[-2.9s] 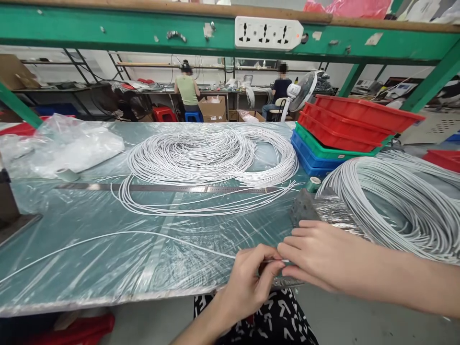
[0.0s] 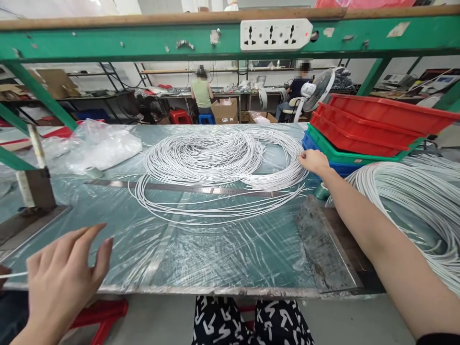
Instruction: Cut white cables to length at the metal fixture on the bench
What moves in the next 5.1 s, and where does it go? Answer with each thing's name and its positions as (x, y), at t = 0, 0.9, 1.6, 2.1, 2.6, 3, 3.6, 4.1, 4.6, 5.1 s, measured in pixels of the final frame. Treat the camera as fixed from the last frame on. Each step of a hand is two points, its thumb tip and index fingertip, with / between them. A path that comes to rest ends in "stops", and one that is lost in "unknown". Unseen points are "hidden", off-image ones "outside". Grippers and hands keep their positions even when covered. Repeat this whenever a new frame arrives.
white cable: (13, 275) (145, 240) (165, 238) stops
left hand: (110, 242)/(110, 220) (270, 250)/(275, 252) (315, 249)/(311, 256) stops

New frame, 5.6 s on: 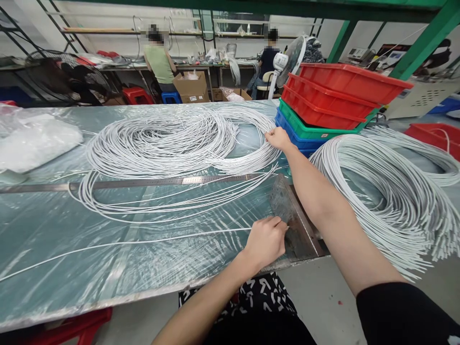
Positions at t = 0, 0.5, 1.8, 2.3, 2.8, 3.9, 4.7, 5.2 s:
white cable: (108, 244) (29, 276) (121, 270) (116, 276) (148, 244) (155, 238) stops
left hand: (282, 228)/(281, 236) (237, 210)/(236, 201) (117, 261)/(124, 257) (44, 264)/(18, 257) unknown
right hand: (266, 135)/(268, 140) (231, 151)/(245, 157) (379, 105)/(411, 113) (310, 139)/(323, 141) (279, 162)/(283, 163) (271, 133)/(271, 137) (276, 133)/(275, 138) (274, 135)/(273, 139)

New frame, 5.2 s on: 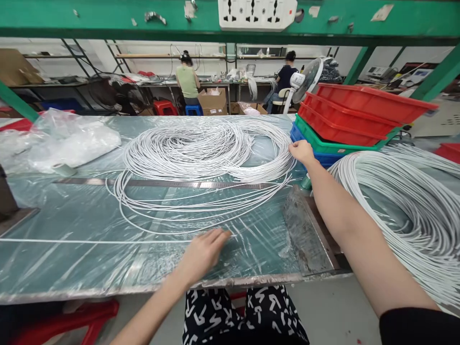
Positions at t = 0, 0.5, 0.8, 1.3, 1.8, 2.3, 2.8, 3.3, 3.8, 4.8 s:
white cable: (90, 241) (146, 237) (147, 235) (147, 240) (144, 241) (146, 241) (144, 241) (143, 242) stops
left hand: (215, 240)/(231, 235) (297, 239)/(294, 245) (297, 238)/(294, 245) (296, 238)/(294, 246) stops

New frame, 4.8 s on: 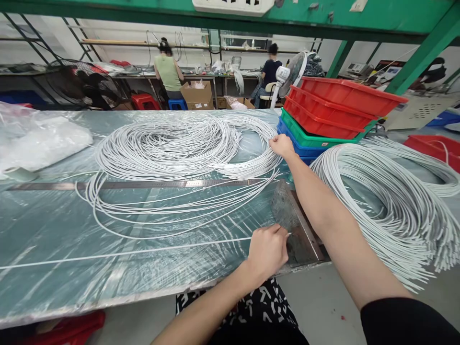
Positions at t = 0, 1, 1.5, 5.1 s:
white cable: (114, 255) (107, 246) (80, 243) (180, 238)
left hand: (284, 234)/(283, 245) (285, 233)/(282, 244) (243, 245)/(241, 246) (74, 241)/(80, 222)
right hand: (271, 141)/(272, 147) (267, 138)/(268, 144) (233, 246)/(248, 240) (272, 147)/(273, 151)

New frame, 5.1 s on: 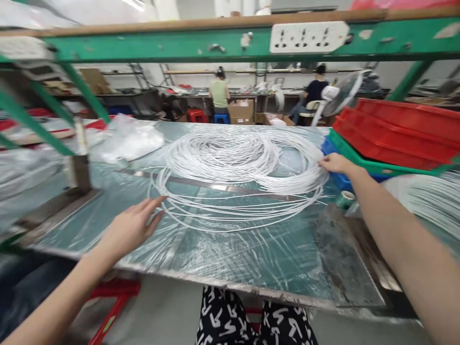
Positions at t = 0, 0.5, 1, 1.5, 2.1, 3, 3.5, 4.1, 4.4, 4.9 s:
white cable: hidden outside (35, 233) (194, 226) (201, 226) (201, 230) (198, 228) (193, 228) stops
left hand: (162, 212)/(165, 199) (77, 249)/(73, 226) (174, 244)/(174, 247) (309, 251)/(306, 250) (332, 254)/(328, 259) (332, 257)/(329, 267) (331, 258)/(327, 266) stops

